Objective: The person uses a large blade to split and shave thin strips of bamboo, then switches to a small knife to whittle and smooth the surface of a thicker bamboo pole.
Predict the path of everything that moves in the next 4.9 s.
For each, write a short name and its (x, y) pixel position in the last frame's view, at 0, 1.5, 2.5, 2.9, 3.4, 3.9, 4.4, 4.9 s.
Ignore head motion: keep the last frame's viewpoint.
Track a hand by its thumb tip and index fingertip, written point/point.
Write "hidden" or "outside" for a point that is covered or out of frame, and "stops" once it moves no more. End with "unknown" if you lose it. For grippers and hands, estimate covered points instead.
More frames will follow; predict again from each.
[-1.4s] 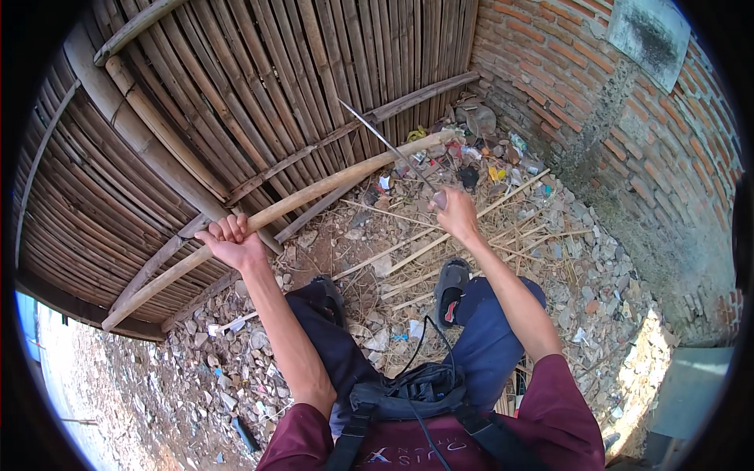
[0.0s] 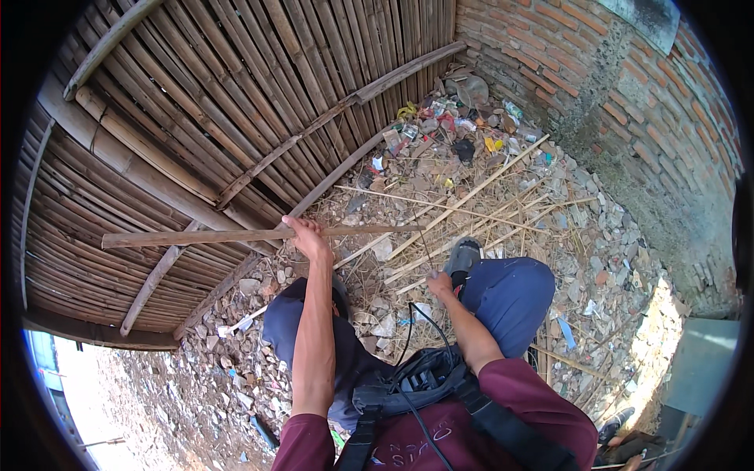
long split bamboo strip: (277, 234) (265, 243) (293, 283) (311, 278) (308, 288) (305, 279) (326, 283) (319, 287)
large dark machete: (425, 247) (369, 178) (454, 134) (488, 125) (481, 119) (441, 100) (340, 171) (352, 153)
left hand: (281, 216)/(302, 228) (184, 270)/(207, 282) (203, 337)/(221, 351) (221, 347)/(244, 330) (290, 334)/(253, 308) (347, 248)/(338, 263) (352, 260)/(335, 259) (348, 263)/(331, 265)
right hand: (423, 275)/(429, 280) (399, 223)/(407, 215) (412, 179)/(399, 182) (422, 171)/(410, 172) (417, 173)/(405, 171) (417, 183)/(417, 189) (417, 207)/(421, 208) (412, 219)/(412, 215)

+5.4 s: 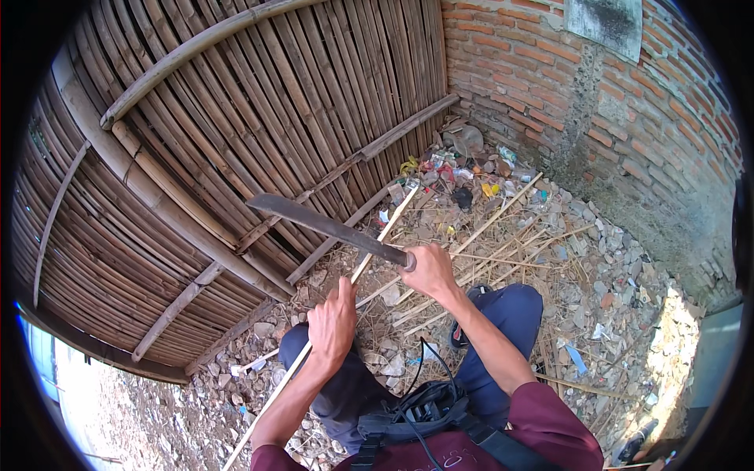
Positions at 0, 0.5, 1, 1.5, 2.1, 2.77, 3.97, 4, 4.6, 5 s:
long split bamboo strip: (331, 313) (335, 319) (330, 321) (333, 321) (334, 322) (331, 326) (213, 251) (193, 244) (205, 229) (297, 262)
large dark machete: (339, 231) (376, 188) (350, 219) (372, 198) (360, 208) (366, 203) (463, 174) (463, 174) (427, 201) (497, 203)
left hand: (353, 293)/(341, 296) (355, 295)/(344, 298) (355, 296)/(346, 306) (355, 297)/(346, 312) (351, 294)/(349, 315) (346, 297)/(342, 320) (227, 230)/(235, 246) (200, 220)/(212, 234) (45, 326)/(56, 309) (117, 322)/(127, 314)
right hand: (408, 259)/(408, 260) (415, 249)/(418, 252) (408, 261)/(415, 262) (407, 258)/(412, 259) (408, 262)/(411, 261) (411, 255)/(413, 253) (442, 220)/(445, 233) (442, 220)/(444, 233) (413, 232)/(401, 234) (454, 211)/(439, 209)

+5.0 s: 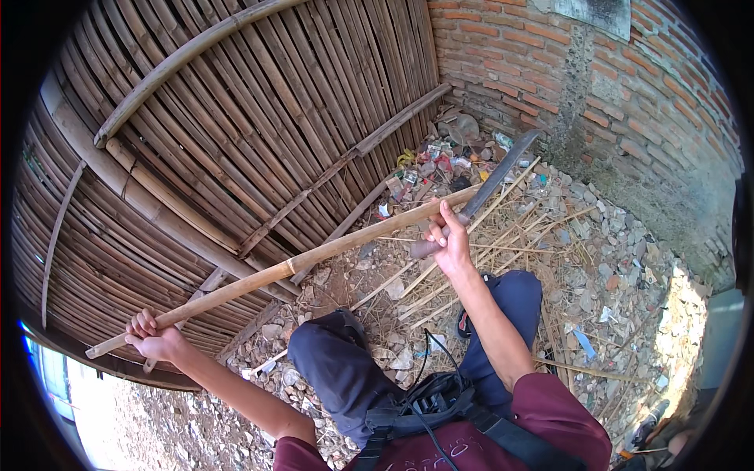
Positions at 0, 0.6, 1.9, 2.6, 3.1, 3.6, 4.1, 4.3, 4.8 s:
long split bamboo strip: (290, 266) (312, 288) (277, 306) (283, 296) (286, 287) (264, 272) (233, 298) (249, 301) (298, 303)
large dark machete: (487, 191) (475, 174) (547, 312) (548, 318) stops
small green-handled knife: hidden hidden (518, 322) (515, 322) (515, 313) (536, 319) (551, 289) (560, 252) (483, 193)
left hand: (123, 340)/(131, 331) (174, 372)/(188, 372) (164, 339)/(187, 332) (180, 314)/(208, 313) (204, 285)/(230, 299) (233, 262)/(253, 274) (200, 297)/(224, 302) (174, 327)/(199, 329) (165, 370)/(183, 374)
right hand: (445, 203)/(430, 202) (433, 207)/(424, 210) (543, 334)/(550, 327) (520, 330)/(523, 323) (518, 331)/(523, 330) (533, 326)/(538, 325) (554, 298)/(558, 297) (551, 265)/(551, 263) (461, 204)/(459, 202)

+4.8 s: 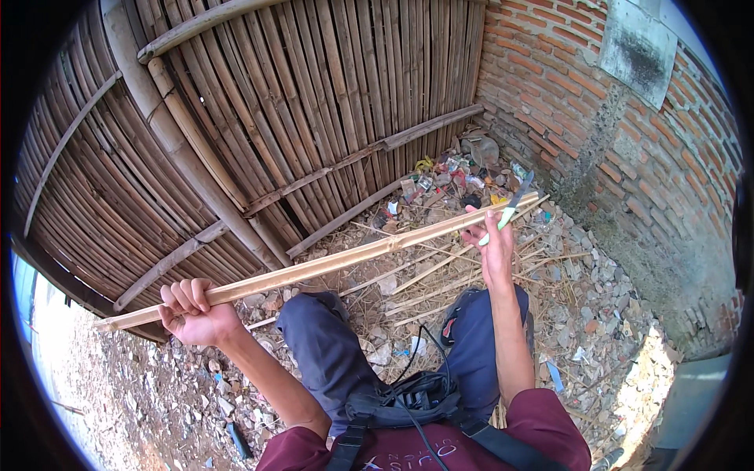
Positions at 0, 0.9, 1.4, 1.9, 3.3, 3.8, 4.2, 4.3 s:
long split bamboo strip: (330, 263) (381, 241) (387, 244) (382, 255) (380, 258) (380, 249) stops
small green-handled knife: (510, 208) (506, 178) (510, 164) (447, 196) (403, 227) (392, 230) stops
left hand: (158, 303)/(177, 312) (311, 324)/(285, 296) (378, 260)/(378, 282) (385, 263)/(372, 277) (393, 249)/(387, 263) (387, 252)/(380, 261) stops
right hand: (490, 213)/(486, 212) (471, 181)/(486, 179) (477, 169)/(487, 168) (446, 203)/(439, 196) (416, 235)/(410, 227) (411, 235)/(404, 231) (410, 231)/(407, 230) (409, 229)/(408, 232)

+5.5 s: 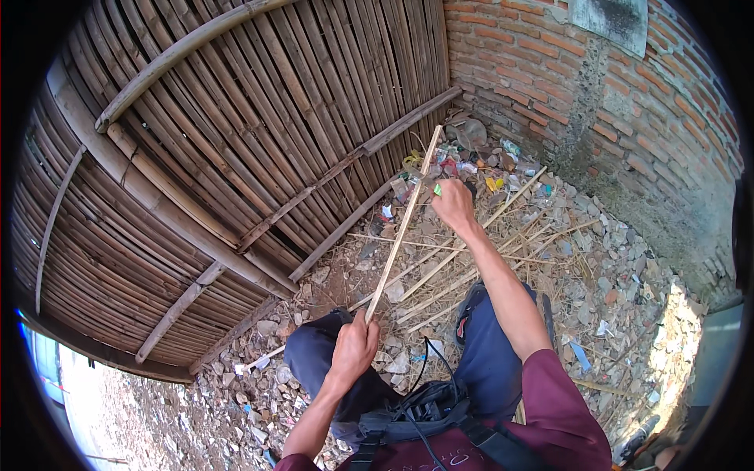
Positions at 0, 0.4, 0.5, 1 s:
long split bamboo strip: (377, 296) (377, 309) (377, 315) (374, 317)
small green-handled knife: (429, 186) (437, 189) (449, 177) (445, 178)
left hand: (375, 322)/(368, 325) (370, 347)/(363, 350) (368, 353)/(361, 357) (365, 353)/(358, 357)
right hand: (439, 195)/(437, 196) (447, 192)/(442, 191) (454, 185)/(450, 184) (455, 188)/(453, 187)

